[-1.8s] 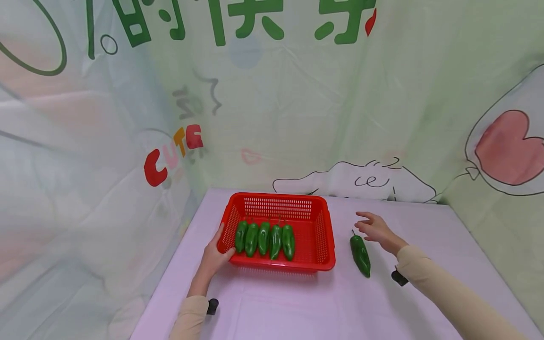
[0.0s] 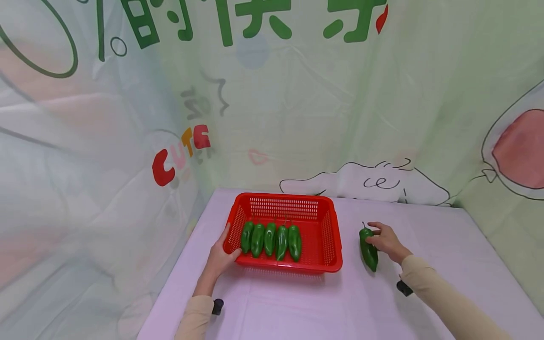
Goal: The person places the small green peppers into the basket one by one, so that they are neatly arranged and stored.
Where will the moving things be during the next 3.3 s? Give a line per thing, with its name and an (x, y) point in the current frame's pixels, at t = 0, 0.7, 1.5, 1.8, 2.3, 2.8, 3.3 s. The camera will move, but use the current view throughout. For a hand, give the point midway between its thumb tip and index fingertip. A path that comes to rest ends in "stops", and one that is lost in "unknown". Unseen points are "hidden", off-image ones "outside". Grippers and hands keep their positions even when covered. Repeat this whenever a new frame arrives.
small green pepper: (369, 249) (352, 221) (319, 214) (306, 215) (298, 226) (296, 234) (300, 236)
right hand: (380, 230) (363, 202) (333, 196) (321, 200) (313, 211) (311, 219) (313, 221)

